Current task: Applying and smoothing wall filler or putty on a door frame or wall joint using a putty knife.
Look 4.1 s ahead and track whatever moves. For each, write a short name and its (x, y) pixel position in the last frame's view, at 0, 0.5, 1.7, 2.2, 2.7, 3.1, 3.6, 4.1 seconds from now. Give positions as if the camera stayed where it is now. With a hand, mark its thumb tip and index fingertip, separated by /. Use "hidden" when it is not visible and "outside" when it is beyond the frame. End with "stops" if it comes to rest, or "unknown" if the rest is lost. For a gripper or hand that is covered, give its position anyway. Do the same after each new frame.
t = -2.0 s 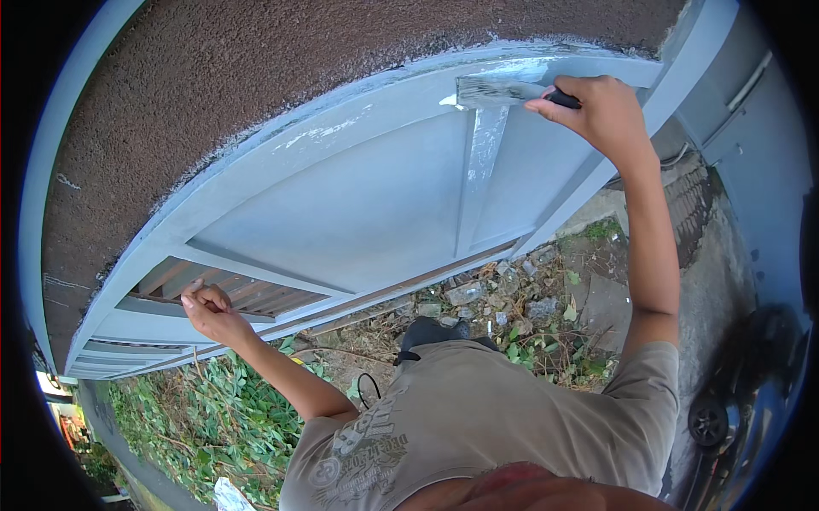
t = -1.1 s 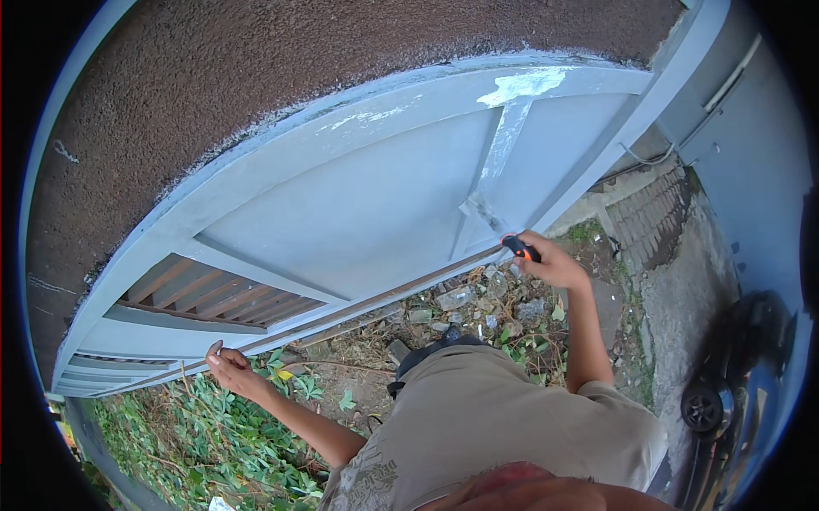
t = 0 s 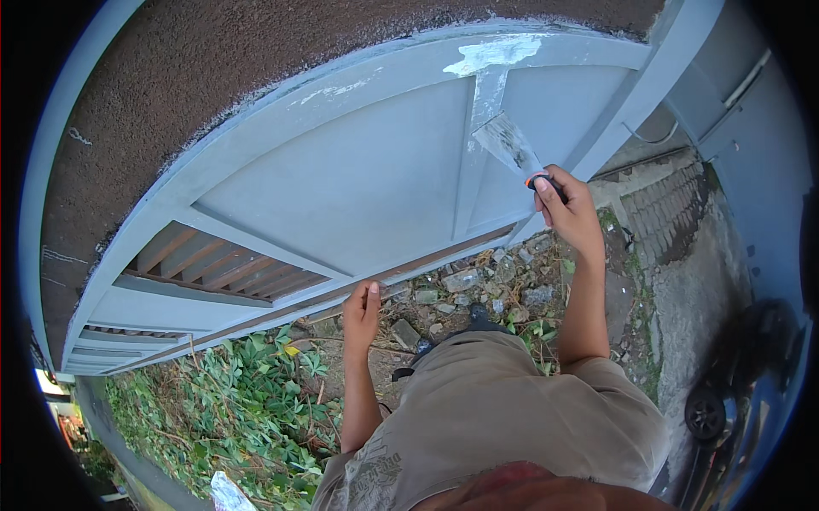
putty knife with black and orange handle: (526, 165) (509, 91) (518, 92) (491, 69) (482, 87) (481, 83) (503, 87) (435, 115)
left hand: (375, 286)/(381, 291) (417, 261)/(422, 265) (404, 270)/(410, 273) (371, 326)/(378, 324) (366, 330)/(374, 329) (371, 338)/(377, 333) (365, 330)/(373, 326) (365, 311)/(375, 313)
right hand: (538, 180)/(534, 190) (525, 100)/(535, 111) (530, 102)/(537, 107) (496, 84)/(502, 92) (494, 98)/(505, 103) (493, 94)/(506, 102) (519, 97)/(529, 107) (457, 130)/(469, 127)

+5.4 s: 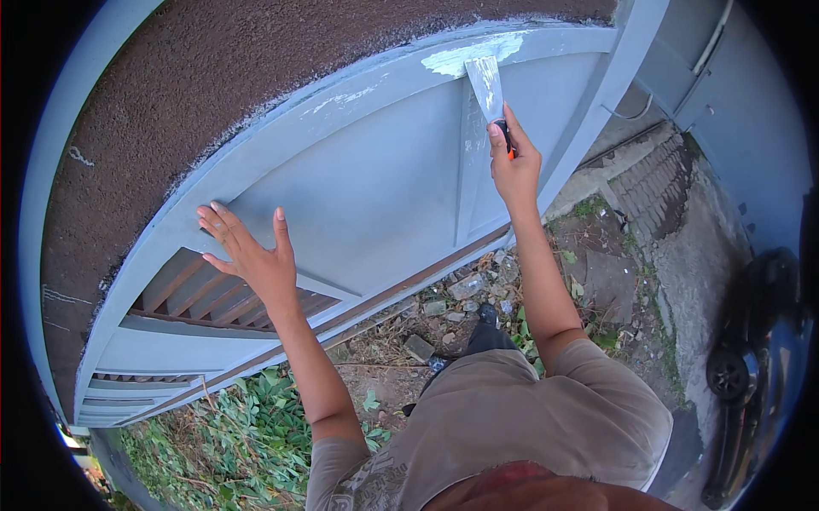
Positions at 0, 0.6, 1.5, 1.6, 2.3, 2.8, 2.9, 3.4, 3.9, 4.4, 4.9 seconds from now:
putty knife with black and orange handle: (493, 109) (491, 118) (496, 208) (500, 211) (530, 211) (506, 50) (505, 46) (498, 42) (493, 45) (504, 54) (499, 56)
left hand: (278, 211)/(215, 205) (273, 214)/(210, 210) (268, 223)/(211, 220) (268, 228)/(212, 226) (405, 388)/(405, 391) (382, 394)/(384, 396) (394, 395)/(396, 397) (400, 388)/(401, 390) (414, 389)/(414, 390) (409, 386)/(410, 388) (408, 384)/(409, 386)
right hand: (491, 128)/(502, 112) (490, 140)/(501, 121) (508, 224)/(507, 207) (511, 228)/(510, 212) (578, 162)/(562, 181) outside/(556, 18) outside/(556, 15) outside/(554, 17) (595, 14)/(556, 29) (609, 35)/(569, 44) (602, 34)/(557, 41)

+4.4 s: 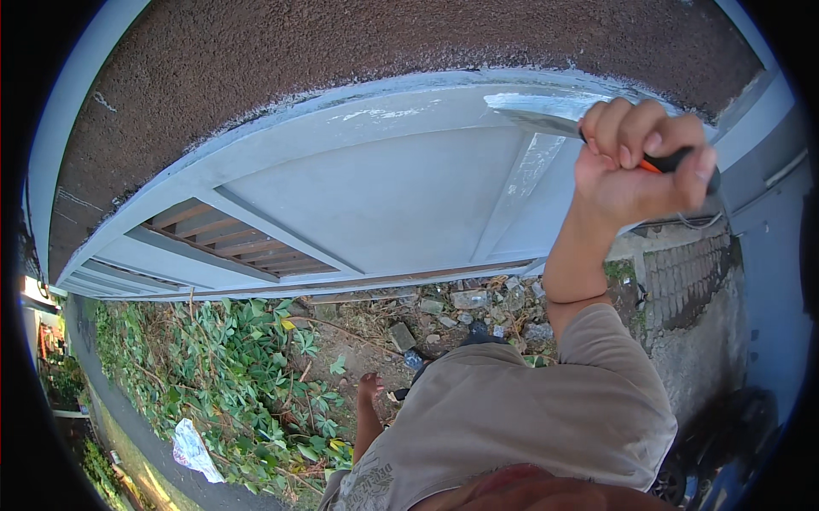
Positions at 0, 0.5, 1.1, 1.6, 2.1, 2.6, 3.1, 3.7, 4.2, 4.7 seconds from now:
putty knife with black and orange handle: (580, 130) (573, 130) (586, 134) (579, 128) (587, 128) (569, 117) (540, 110) (573, 114) (599, 121) (573, 100)
left hand: (374, 372)/(376, 373) (375, 369)/(376, 371) (374, 368)/(376, 372) (377, 364)/(379, 366) (379, 369)/(383, 371) (376, 369)/(381, 372) (383, 371)/(387, 372) (389, 371)/(394, 374) (397, 365)/(398, 366) (406, 371)/(409, 372)
right hand: (713, 167)/(662, 154) (706, 160)/(650, 143) (707, 191)/(651, 163) (717, 219)/(664, 180) (731, 210)/(677, 173) (737, 185)/(685, 163) (650, 78)/(592, 97) (744, 174)/(658, 130) (722, 180)/(681, 148) (717, 70)/(620, 46)

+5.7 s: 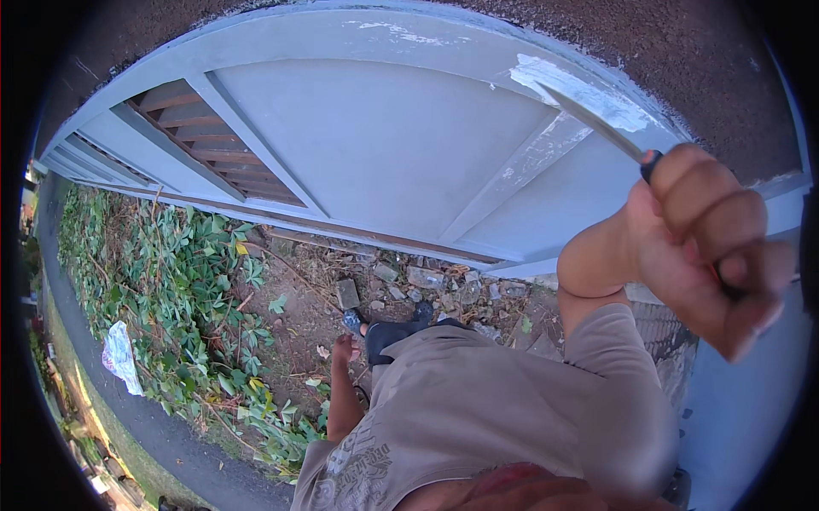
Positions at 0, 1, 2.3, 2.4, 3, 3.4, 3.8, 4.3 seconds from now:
putty knife with black and orange handle: (639, 155) (587, 103) (544, 99) (577, 155) (571, 244) (605, 210) (580, 130) (568, 126)
left hand: (349, 332)/(351, 334) (353, 5)/(336, 32) (370, 17)/(354, 36) (372, 15)/(356, 34) (367, 14)/(352, 37) (342, 18)/(333, 43) (202, 43)/(222, 66) (209, 36)/(232, 53)
right hand: (764, 280)/(728, 241) (700, 138)/(660, 129) (646, 130)/(614, 132) (665, 218)/(627, 194) (541, 289)/(559, 270) (608, 234)/(603, 246) (586, 156)/(599, 162) (575, 151)/(590, 155)

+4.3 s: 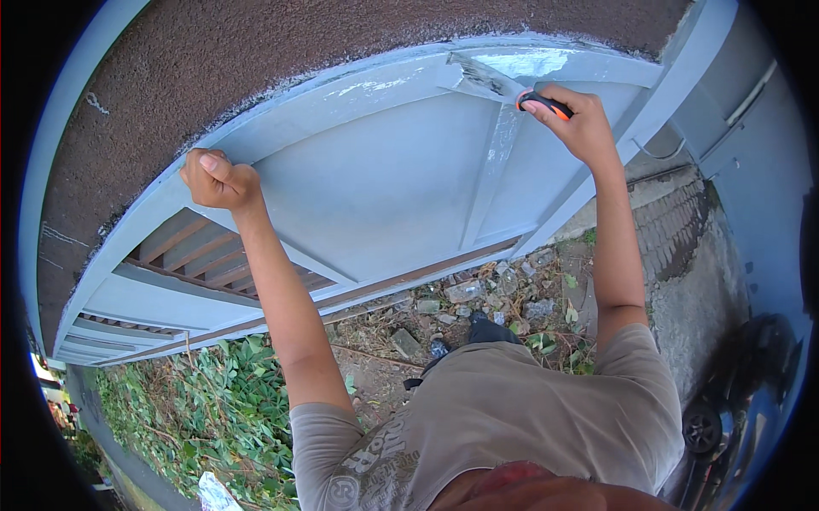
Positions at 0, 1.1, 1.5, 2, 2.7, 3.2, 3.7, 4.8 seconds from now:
putty knife with black and orange handle: (513, 93) (499, 77) (495, 79) (470, 87) (485, 84) (444, 89) (437, 90) (435, 88)
left hand: (204, 155)/(226, 165) (211, 146)/(231, 159) (212, 146)/(231, 159) (208, 152)/(230, 162) (207, 151)/(231, 157) (233, 243)/(258, 241) (372, 348)/(379, 357) (374, 357)/(382, 364)
right hand: (529, 108)/(540, 104) (520, 91)/(536, 85) (517, 94)/(537, 88) (490, 104)/(520, 101) (496, 102)/(523, 98) (470, 108)/(500, 103) (455, 108)/(488, 97) (435, 108)/(472, 97)

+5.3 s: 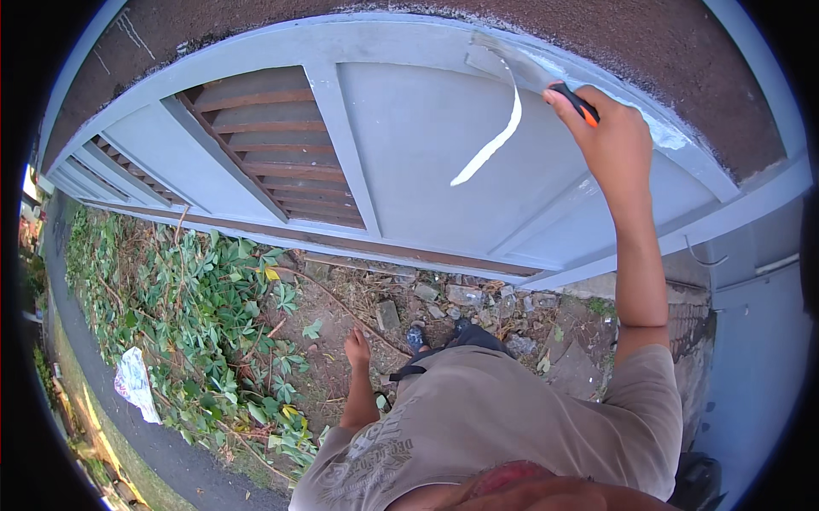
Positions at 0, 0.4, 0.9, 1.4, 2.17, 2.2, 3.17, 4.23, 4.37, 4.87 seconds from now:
putty knife with black and orange handle: (541, 82) (549, 86) (442, 273) (553, 194) (544, 150) (547, 144) (541, 148) (545, 137) (553, 135) (561, 144)
left hand: (357, 327)/(361, 335) (356, 330)/(361, 338) (355, 315)/(360, 324) (396, 277)/(395, 287) (358, 341)/(360, 349) (357, 340)/(360, 348) (361, 332)/(362, 341) stops
right hand: (558, 104)/(585, 114) (550, 104)/(580, 114) (460, 285)/(460, 280) (552, 211)/(545, 213) (543, 158)/(528, 162) (543, 157)/(529, 162) (539, 154)/(526, 160) (544, 143)/(531, 153) (547, 147)/(533, 157) (562, 154)/(544, 159)

